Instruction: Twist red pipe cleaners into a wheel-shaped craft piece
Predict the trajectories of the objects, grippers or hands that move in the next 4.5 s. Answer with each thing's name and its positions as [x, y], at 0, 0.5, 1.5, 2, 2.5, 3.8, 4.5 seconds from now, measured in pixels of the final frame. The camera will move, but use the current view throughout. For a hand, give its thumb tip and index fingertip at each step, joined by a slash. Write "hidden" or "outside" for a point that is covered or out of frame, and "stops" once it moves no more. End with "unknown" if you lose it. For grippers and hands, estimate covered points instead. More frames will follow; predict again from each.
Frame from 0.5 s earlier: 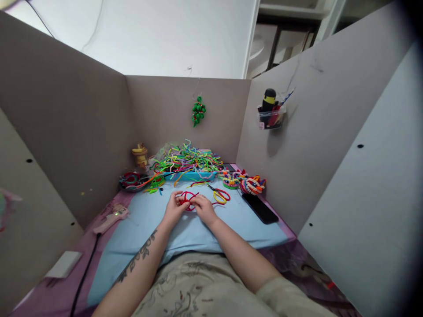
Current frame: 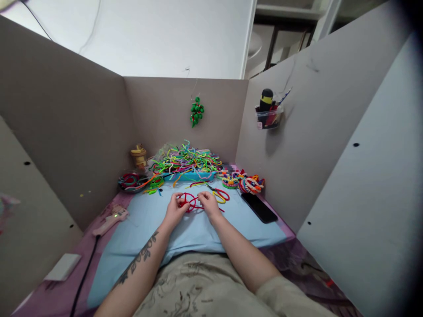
left hand: [190, 203]/[184, 196] [192, 205]/[187, 197] [188, 202]/[190, 203] [190, 205]/[194, 203] [190, 204]/[192, 202] [188, 200]/[185, 196] [187, 203]/[187, 198]
right hand: [199, 195]/[199, 198] [198, 196]/[198, 199] [194, 202]/[193, 202] [194, 203]/[192, 200] [193, 203]/[190, 202] [191, 203]/[186, 199] [193, 201]/[189, 201]

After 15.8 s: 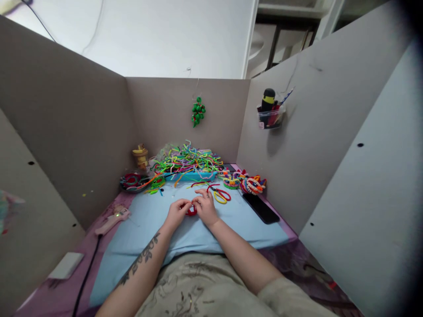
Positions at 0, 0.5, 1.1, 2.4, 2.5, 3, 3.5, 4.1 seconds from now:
red pipe cleaner wheel: [191, 210] [190, 209] [191, 207] [190, 202] [188, 201] [191, 199] [196, 194] [184, 198]
left hand: [191, 205]/[193, 206] [188, 200]/[189, 201] [188, 200]/[189, 199] [192, 205]/[192, 201] [192, 205]/[194, 202] [191, 205]/[193, 205] [186, 198]/[183, 191] [181, 197]/[178, 191]
right hand: [195, 202]/[193, 203] [198, 201]/[195, 202] [199, 197]/[197, 200] [199, 197]/[197, 201] [197, 198]/[196, 202] [199, 197]/[200, 202] [205, 192]/[206, 196] [193, 201]/[195, 199]

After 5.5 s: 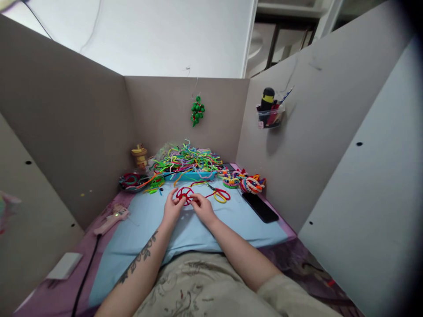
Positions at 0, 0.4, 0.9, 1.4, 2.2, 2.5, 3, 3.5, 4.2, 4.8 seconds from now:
red pipe cleaner wheel: [185, 195] [189, 202] [189, 201] [191, 202] [192, 200] [190, 202] [188, 200] [190, 203] [193, 204] [189, 199]
left hand: [187, 198]/[179, 189] [192, 204]/[187, 191] [190, 202]/[183, 191] [191, 202]/[185, 192] [192, 203]/[191, 195] [190, 202]/[190, 198] [184, 197]/[183, 194] [188, 200]/[187, 197] [191, 204]/[191, 201] [188, 201]/[188, 197]
right hand: [192, 203]/[189, 198] [197, 201]/[194, 196] [197, 200]/[195, 194] [193, 200]/[193, 198] [196, 196]/[196, 198] [194, 197]/[194, 199] [208, 196]/[205, 192] [204, 192]/[203, 190] [200, 195]/[202, 196] [196, 201]/[192, 199]

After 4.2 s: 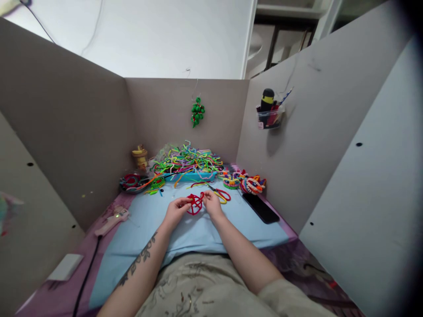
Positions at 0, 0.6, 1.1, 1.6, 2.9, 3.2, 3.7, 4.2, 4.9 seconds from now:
red pipe cleaner wheel: [194, 204] [189, 200] [187, 200] [178, 197] [189, 202] stops
left hand: [192, 204]/[192, 201] [188, 201]/[188, 198] [188, 201]/[188, 197] [179, 197]/[179, 194] [190, 204]/[191, 201] [190, 204]/[192, 201] [187, 202]/[189, 199] [190, 202]/[191, 200] [191, 203]/[188, 195]
right hand: [200, 195]/[203, 196] [197, 201]/[192, 199] [192, 206]/[187, 201] [185, 228]/[184, 227] [193, 200]/[193, 201] [195, 202]/[194, 203] [190, 205]/[189, 206] [192, 201]/[194, 200] [196, 198]/[197, 202]

